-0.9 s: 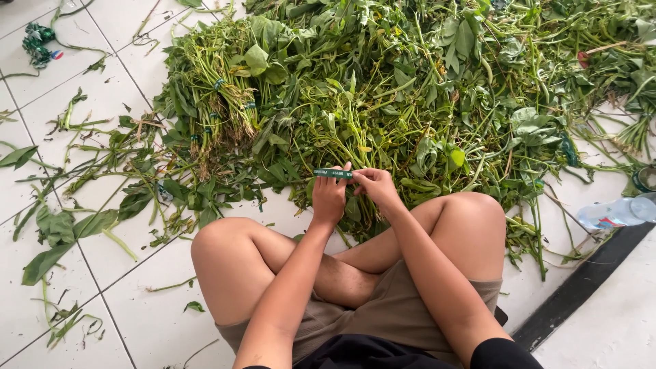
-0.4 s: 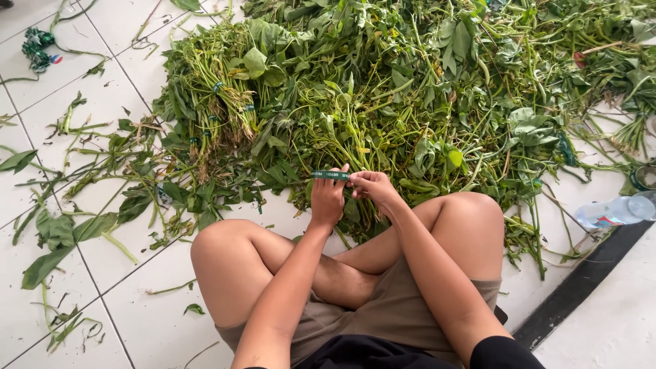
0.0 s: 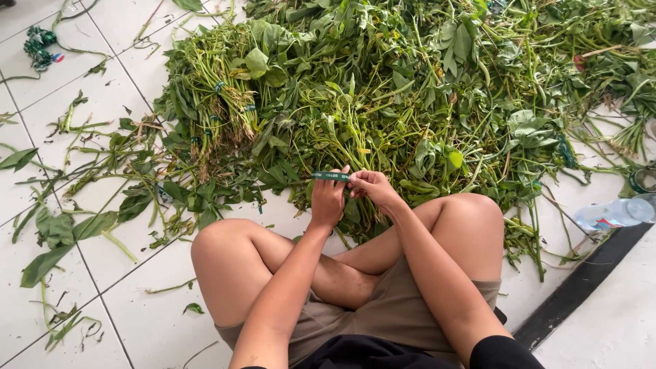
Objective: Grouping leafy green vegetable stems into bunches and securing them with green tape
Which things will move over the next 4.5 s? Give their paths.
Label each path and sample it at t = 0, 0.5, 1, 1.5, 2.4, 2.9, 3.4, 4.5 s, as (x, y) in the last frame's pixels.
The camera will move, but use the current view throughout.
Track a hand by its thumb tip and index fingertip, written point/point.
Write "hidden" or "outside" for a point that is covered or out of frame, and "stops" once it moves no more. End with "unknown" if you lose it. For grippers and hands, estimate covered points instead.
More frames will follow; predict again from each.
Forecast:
roll of green printed tape: (331, 176) (331, 176) (332, 177) (329, 175) (351, 182) (349, 175) (336, 171) (331, 172)
left hand: (342, 183)/(350, 166) (344, 182)/(352, 166) (344, 182)/(353, 166) (347, 179)/(345, 163) (337, 174)/(343, 182) (346, 175)/(352, 184) (325, 164)/(342, 178) (331, 169)/(341, 171)
right hand: (350, 178)/(350, 179) (350, 177)/(350, 179) (352, 178)/(351, 179) (358, 171)/(356, 169) (359, 171)/(352, 173) (357, 170)/(349, 159) (343, 177)/(339, 168) (344, 179)/(347, 178)

